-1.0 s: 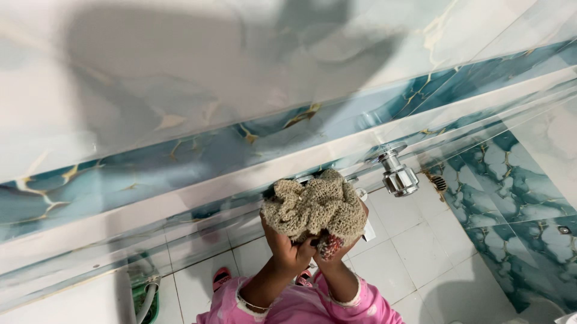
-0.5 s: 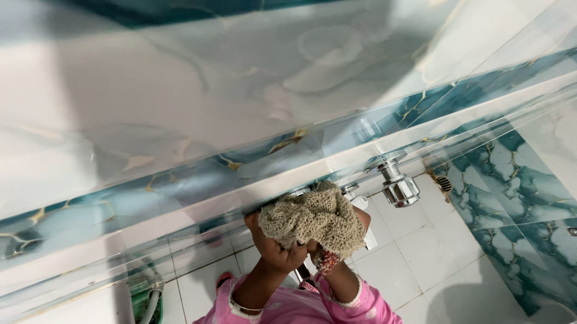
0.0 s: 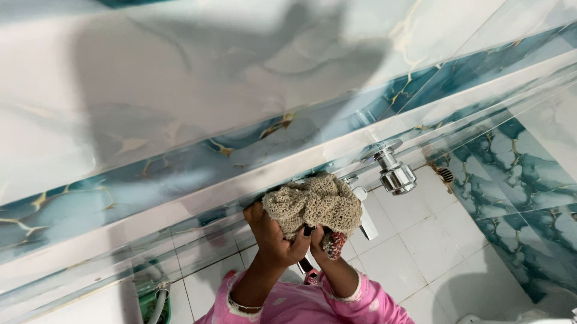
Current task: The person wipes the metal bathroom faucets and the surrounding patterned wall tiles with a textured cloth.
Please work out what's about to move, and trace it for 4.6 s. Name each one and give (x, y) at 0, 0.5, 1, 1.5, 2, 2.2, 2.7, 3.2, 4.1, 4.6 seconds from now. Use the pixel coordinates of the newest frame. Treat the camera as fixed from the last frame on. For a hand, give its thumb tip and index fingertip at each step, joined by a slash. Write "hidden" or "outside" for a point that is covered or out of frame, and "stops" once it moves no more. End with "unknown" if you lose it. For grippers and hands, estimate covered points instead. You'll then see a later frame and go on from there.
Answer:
beige knitted cloth: (315, 205) (311, 207) (310, 208) (314, 216) (318, 217) (315, 217) (307, 204) (326, 225) (311, 224) (315, 215)
left hand: (307, 227)/(294, 202) (306, 221)/(287, 203) (295, 219)/(286, 201) (314, 230)/(287, 209) (315, 229)/(289, 207) (314, 233)/(291, 215) (312, 228)/(290, 204) (327, 251)/(300, 250) (307, 260)/(304, 229) (311, 241)/(300, 225)
right hand: (303, 218)/(314, 200) (318, 214)/(342, 197) (309, 222)/(339, 197) (318, 226)/(348, 200) (321, 232)/(341, 199) (327, 225)/(335, 193) (329, 223)/(316, 202) (331, 231)/(329, 217) (313, 241)/(325, 195) (331, 218)/(325, 202)

